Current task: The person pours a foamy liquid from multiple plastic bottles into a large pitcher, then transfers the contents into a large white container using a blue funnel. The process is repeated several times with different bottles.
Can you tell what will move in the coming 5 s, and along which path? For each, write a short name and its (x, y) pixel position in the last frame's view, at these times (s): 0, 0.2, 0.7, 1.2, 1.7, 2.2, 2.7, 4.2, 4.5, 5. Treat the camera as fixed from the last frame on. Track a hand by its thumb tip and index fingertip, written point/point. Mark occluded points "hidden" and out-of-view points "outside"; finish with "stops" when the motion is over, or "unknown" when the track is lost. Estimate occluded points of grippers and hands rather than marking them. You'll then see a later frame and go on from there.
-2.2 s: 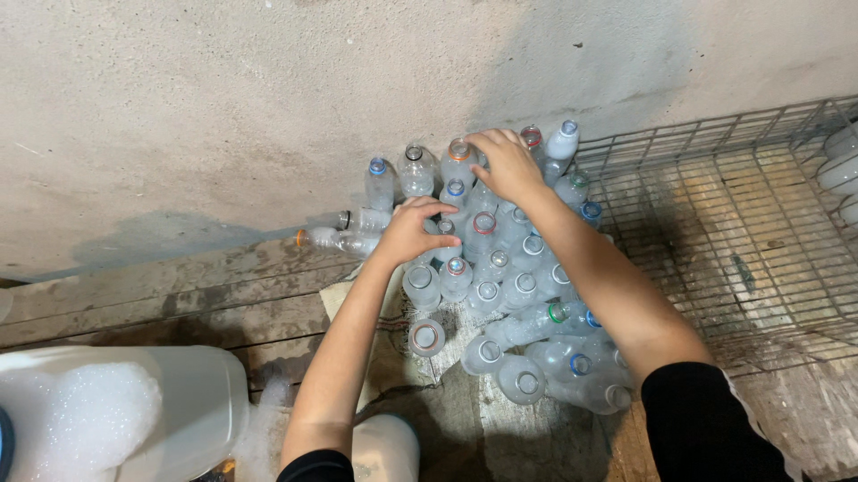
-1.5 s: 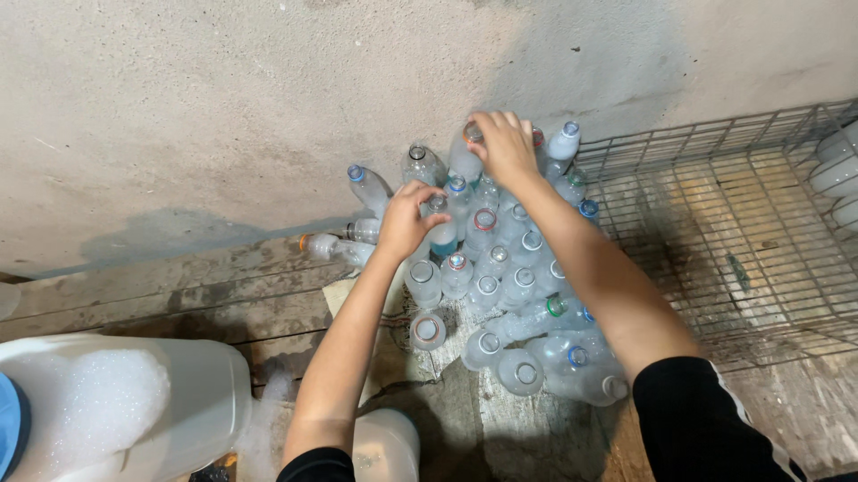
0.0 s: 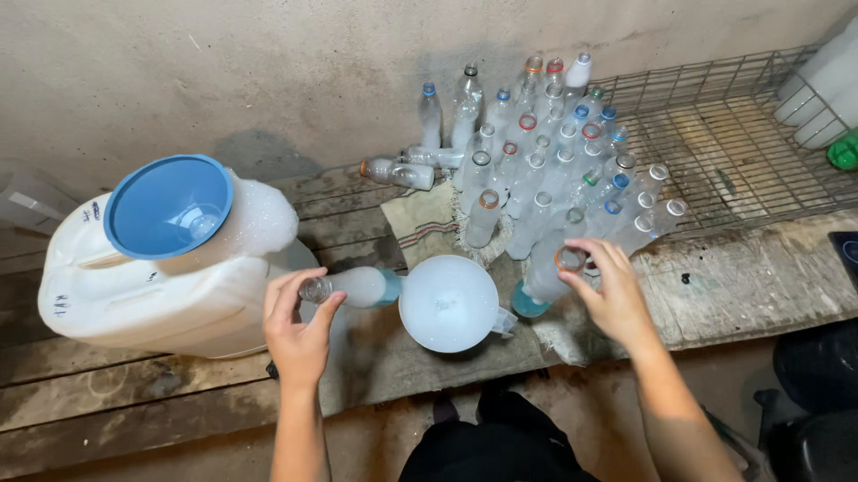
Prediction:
clear plastic bottle with dark neck: (357, 287) (343, 300) (350, 347) (373, 353) (374, 348) (357, 331) (350, 323) (339, 313) (336, 311) (333, 304)
wide plastic bottle with orange neck ring: (547, 278) (540, 299) (536, 310) (528, 316) (528, 309) (546, 295) (577, 269) (584, 255) (585, 252) (587, 245)
left hand: (340, 290)/(320, 270) (328, 310)/(305, 293) (348, 338)/(337, 322) (373, 340)/(364, 327) (403, 351)/(366, 328) (383, 341)/(343, 320) (359, 334)/(364, 298) (347, 306)/(373, 291) (344, 302)/(370, 288) (343, 296)/(370, 283)
right hand: (560, 276)/(566, 244) (554, 298)/(561, 267) (543, 308)/(545, 285) (526, 324)/(531, 296) (506, 332)/(529, 290) (521, 313)/(556, 272) (561, 277)/(567, 242) (576, 264)/(549, 238) (577, 263)/(550, 237) (576, 253)/(549, 230)

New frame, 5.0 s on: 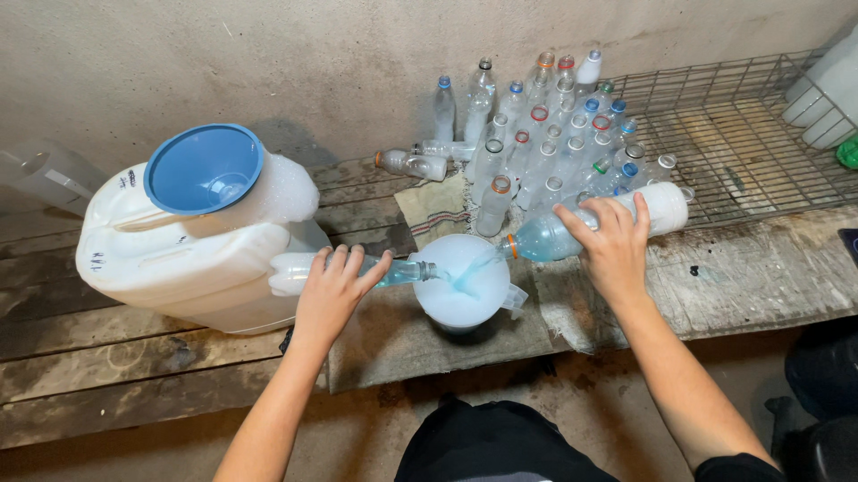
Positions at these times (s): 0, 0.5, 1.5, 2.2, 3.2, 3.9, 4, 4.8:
clear plastic bottle with dark neck: (350, 273) (351, 268) (354, 254) (418, 210) (573, 65) (541, 54) (536, 54) (512, 53)
wide plastic bottle with orange neck ring: (597, 225) (593, 226) (578, 212) (619, 250) (704, 69) (615, 68) (621, 62) (613, 51)
left hand: (359, 267)/(385, 255) (359, 262)/(386, 251) (373, 256)/(395, 247) (445, 252)/(424, 182) (585, 85)/(555, 50) (555, 70)/(522, 44) (552, 71)/(520, 44) (518, 74)/(496, 43)
right hand: (585, 234)/(560, 209) (578, 235)/(553, 216) (552, 221)/(531, 215) (582, 271)/(631, 225) (658, 99)/(694, 66) (595, 86)/(623, 60) (595, 83)/(625, 58) (588, 72)/(621, 43)

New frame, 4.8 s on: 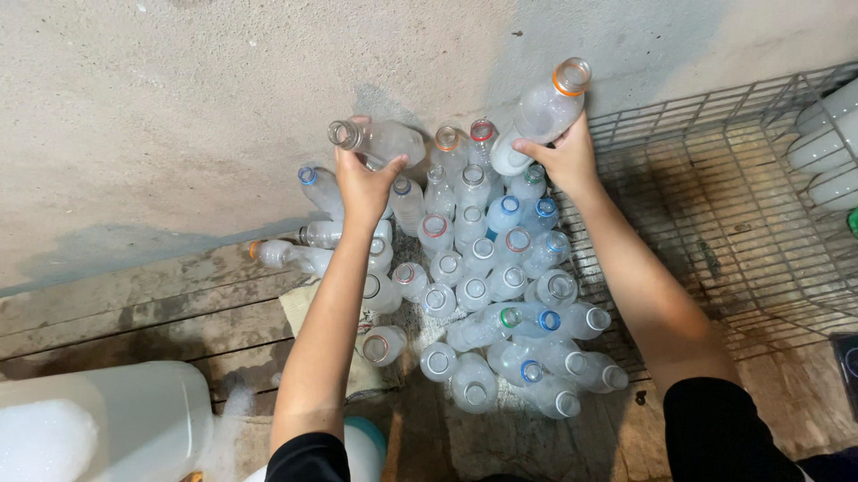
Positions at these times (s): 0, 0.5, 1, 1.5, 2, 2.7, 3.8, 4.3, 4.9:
clear plastic bottle with dark neck: (385, 142) (398, 177) (406, 164) (411, 159) stops
wide plastic bottle with orange neck ring: (540, 118) (529, 126) (537, 128) (603, 115) (609, 131) (541, 162) (522, 163) stops
clear plastic bottle with green neck ring: (528, 185) (528, 185) (528, 185) (529, 185) (518, 170) (507, 150) (487, 171) (505, 277) outside
bluish plastic bottle with blue neck ring: (503, 217) (503, 217) (503, 217) (503, 217) (503, 217) (503, 217) (504, 206) (584, 265) outside
left hand: (405, 159)/(364, 120) (403, 159)/(386, 140) (414, 168)/(407, 143) (537, 187)/(542, 162) (516, 157)/(523, 137) (506, 130)/(513, 99) (481, 144)/(493, 114) (502, 207)/(518, 180) outside
right hand: (509, 143)/(557, 95) (504, 151)/(550, 103) (507, 155)/(539, 113) (559, 128)/(606, 105) (572, 145)/(614, 124) (523, 192)/(532, 151) (502, 197)/(511, 179) (590, 202)/(609, 176) outside

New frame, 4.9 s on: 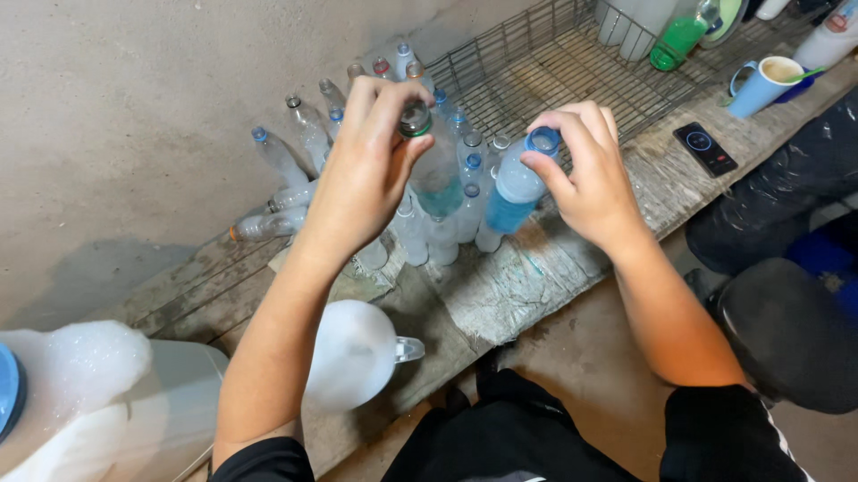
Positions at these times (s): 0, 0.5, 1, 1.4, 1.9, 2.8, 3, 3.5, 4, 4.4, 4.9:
clear plastic bottle with green neck ring: (433, 171) (467, 311) (481, 331) (482, 321) (476, 322) (371, 439) (317, 444) (218, 435) (194, 429) (184, 436) (178, 439)
bluish plastic bottle with blue neck ring: (519, 185) (523, 299) (509, 308) (506, 307) (505, 307) (495, 333) (474, 310) (458, 257) (442, 244) (441, 239) (440, 232)
left hand: (429, 134)/(429, 104) (472, 295)/(471, 267) (484, 321)/(483, 304) (489, 320)/(487, 304) (498, 338)/(472, 303) (399, 436)/(358, 424) (344, 449)/(298, 437) (231, 446)/(193, 425) (194, 435)/(174, 412) (167, 430)/(174, 411) (164, 428)/(172, 412)
right hand: (526, 153)/(532, 129) (520, 277)/(528, 252) (505, 301)/(512, 282) (500, 303)/(506, 285) (485, 330)/(496, 292) (479, 357)/(486, 309) (456, 337)/(470, 285) (461, 266)/(428, 243) (439, 246)/(400, 236) (438, 243)/(399, 234) (438, 232)/(397, 228)

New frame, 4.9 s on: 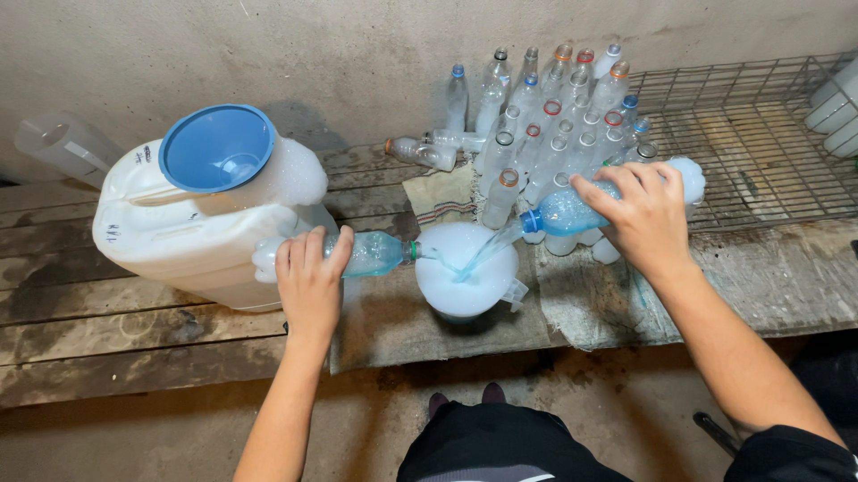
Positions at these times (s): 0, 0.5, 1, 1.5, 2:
bluish plastic bottle with blue neck ring: (611, 199) (617, 193) (617, 184) (608, 174) (599, 175)
right hand: (601, 203)/(577, 179) (609, 191)/(578, 174) (595, 174)/(573, 171) (574, 165)/(555, 167) (566, 171)/(548, 170)

